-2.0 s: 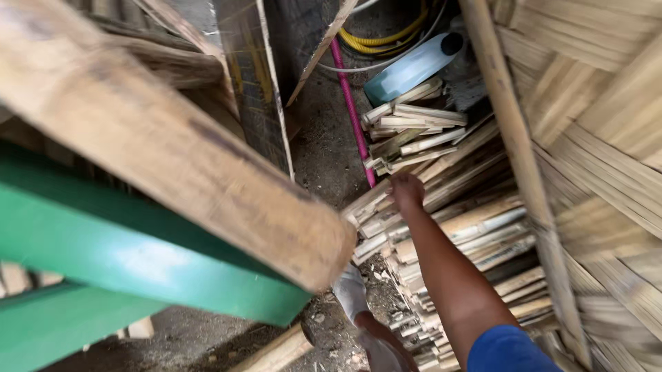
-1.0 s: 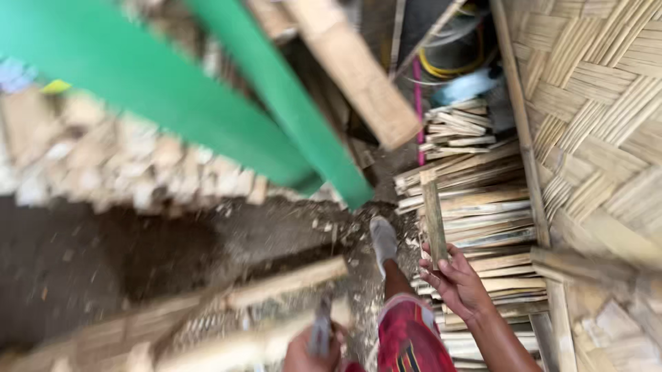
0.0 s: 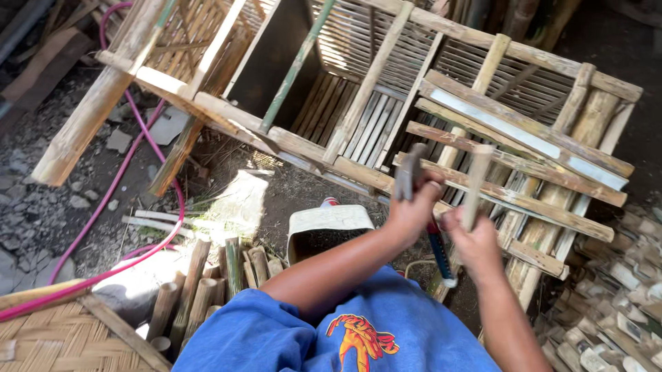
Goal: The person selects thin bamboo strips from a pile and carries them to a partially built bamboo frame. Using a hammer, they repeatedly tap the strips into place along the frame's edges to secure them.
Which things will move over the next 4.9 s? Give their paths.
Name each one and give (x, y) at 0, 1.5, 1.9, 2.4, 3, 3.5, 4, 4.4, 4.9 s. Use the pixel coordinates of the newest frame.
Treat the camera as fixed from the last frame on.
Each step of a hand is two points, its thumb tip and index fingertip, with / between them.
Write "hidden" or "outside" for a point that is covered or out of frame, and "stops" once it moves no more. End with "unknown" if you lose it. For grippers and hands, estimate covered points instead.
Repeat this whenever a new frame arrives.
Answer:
short greenish bamboo strip: (476, 187) (342, 202) (313, 200) (301, 192) (289, 173) (289, 158) (302, 151) (300, 146) (298, 143)
red-handled claw hammer: (425, 212) (334, 229) (304, 221) (291, 212) (293, 202) (299, 214) (309, 250) (317, 253) (313, 259)
left hand: (438, 186)/(440, 179) (330, 170)/(318, 158) (270, 136)/(255, 132) (268, 133)/(256, 131) (278, 155)/(268, 157) (284, 151)/(283, 156) (294, 149)/(291, 153) (294, 147)/(290, 154) (294, 145)/(302, 139)
right hand: (445, 218)/(456, 215) (328, 222)/(339, 222) (297, 219)/(307, 222) (284, 210)/(295, 212) (284, 191)/(298, 189) (288, 217)/(314, 203) (299, 257)/(321, 247) (306, 260)/(329, 252) (304, 267)/(326, 257)

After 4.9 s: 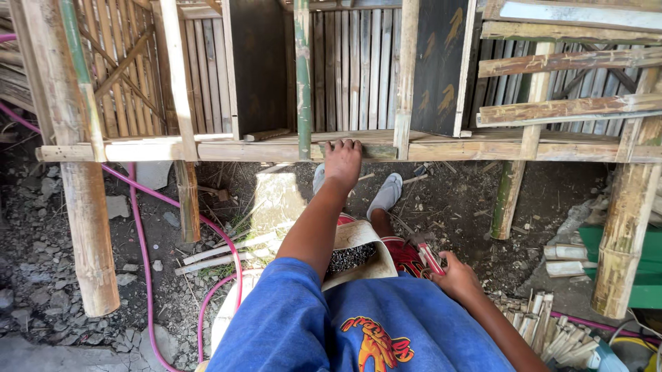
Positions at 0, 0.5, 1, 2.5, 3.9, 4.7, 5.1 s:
short greenish bamboo strip: (355, 152) (353, 151) (350, 151) (324, 134) (307, 151) (356, 154) (356, 153)
red-handled claw hammer: (433, 263) (436, 263) (436, 265) (436, 217) (412, 162) (444, 237) (434, 235)
left hand: (353, 158)/(355, 143) (351, 157)/(353, 141) (350, 160)/(352, 141) (321, 156)/(313, 144) (313, 159)/(294, 157) (352, 161)/(360, 142) (355, 159)/(360, 142)
right hand: (432, 277)/(443, 254) (433, 278)/(444, 255) (434, 280)/(445, 257) (425, 224)/(433, 221) (396, 160)/(410, 165) (431, 242)/(439, 247) (423, 243)/(431, 243)

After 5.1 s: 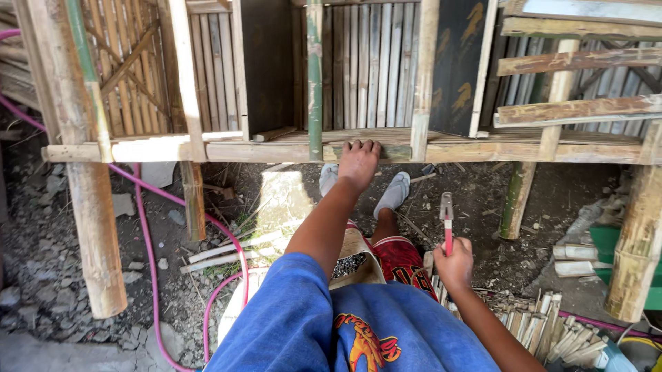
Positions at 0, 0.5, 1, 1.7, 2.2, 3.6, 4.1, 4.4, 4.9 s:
short greenish bamboo strip: (367, 152) (366, 150) (353, 247) (334, 239) stops
red-handled claw hammer: (449, 238) (450, 246) (447, 231) (431, 233) (440, 227) (439, 216) (431, 191) (432, 190) (438, 195)
left hand: (370, 159)/(374, 142) (361, 165)/(373, 139) (326, 282)/(327, 269) (313, 237)/(313, 233) (331, 270)/(330, 257) (414, 154)/(417, 150) (416, 153)/(418, 147) (416, 152)/(418, 149) (427, 125)/(413, 122)
right hand: (438, 245)/(446, 246) (441, 253)/(449, 253) (438, 242)/(448, 244) (420, 241)/(429, 246) (429, 237)/(438, 241) (437, 226)/(428, 227) (430, 200)/(426, 208) (431, 201)/(428, 208) (437, 204)/(429, 211)

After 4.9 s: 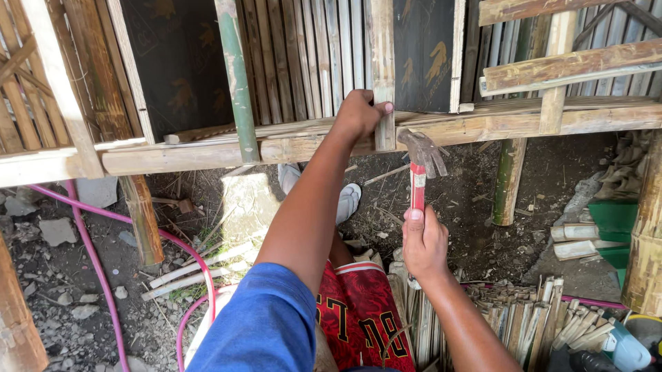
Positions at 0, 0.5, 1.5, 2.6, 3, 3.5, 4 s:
red-handled claw hammer: (417, 196) (431, 201) (445, 213) (320, 229) (290, 220) (292, 218) (270, 216)
left hand: (395, 104)/(377, 102) (392, 106)/(376, 107) (376, 161)/(358, 148) (178, 290)/(178, 282) (144, 302)/(146, 286) (239, 159)/(239, 150) (244, 157)/(240, 151)
right hand: (416, 210)/(407, 218) (409, 212)/(406, 215) (442, 234)/(428, 241) (324, 252)/(333, 257) (286, 243)/(289, 253) (288, 247)/(286, 253) (263, 248)/(271, 254)

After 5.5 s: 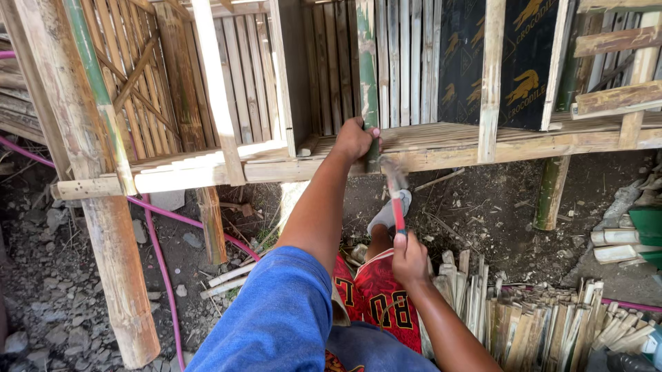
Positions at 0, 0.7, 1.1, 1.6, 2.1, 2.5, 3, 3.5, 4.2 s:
short greenish bamboo strip: (242, 260) (242, 260) (242, 260) (242, 260) (242, 260) (242, 260) (242, 260) (242, 260) (191, 257)
red-handled claw hammer: (398, 212) (407, 207) (515, 205) (511, 188) (482, 197) (356, 207) (270, 230) (257, 224) (246, 241)
left hand: (379, 131)/(377, 130) (376, 124)/(362, 121) (399, 180)/(394, 162) (441, 288)/(435, 272) (340, 311)/(336, 303) (181, 264)/(181, 259) (152, 187)/(128, 185) (154, 185)/(133, 185) (116, 297)/(124, 279)
right hand: (401, 239)/(402, 236) (409, 234)/(410, 235) (505, 230)/(488, 232) (509, 211)/(509, 218) (466, 205)/(472, 213) (347, 215)/(360, 215) (260, 228)/(266, 242) (256, 203)/(250, 211) (246, 223)/(240, 231)

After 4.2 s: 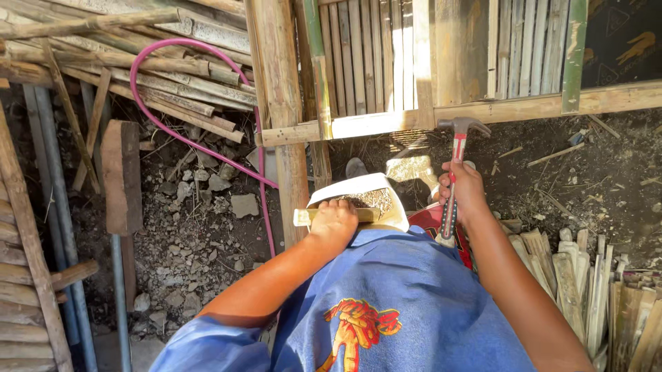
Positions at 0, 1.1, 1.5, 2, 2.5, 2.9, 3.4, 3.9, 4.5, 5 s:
short greenish bamboo strip: (335, 216) (380, 127) (375, 129) (378, 125) (380, 124) (382, 123) (375, 127) stops
red-handled claw hammer: (454, 176) (480, 192) (462, 176) (465, 178) (465, 185) (463, 183) (456, 175) (449, 173) stops
left hand: (351, 218)/(352, 205) (375, 129)/(383, 116) stops
right hand: (457, 158)/(446, 167) (479, 182)/(469, 189) (464, 158)/(453, 167) (465, 162)/(454, 171) (466, 167)/(456, 177) (462, 169)/(452, 179) (457, 155)/(447, 164) (452, 155)/(441, 163) stops

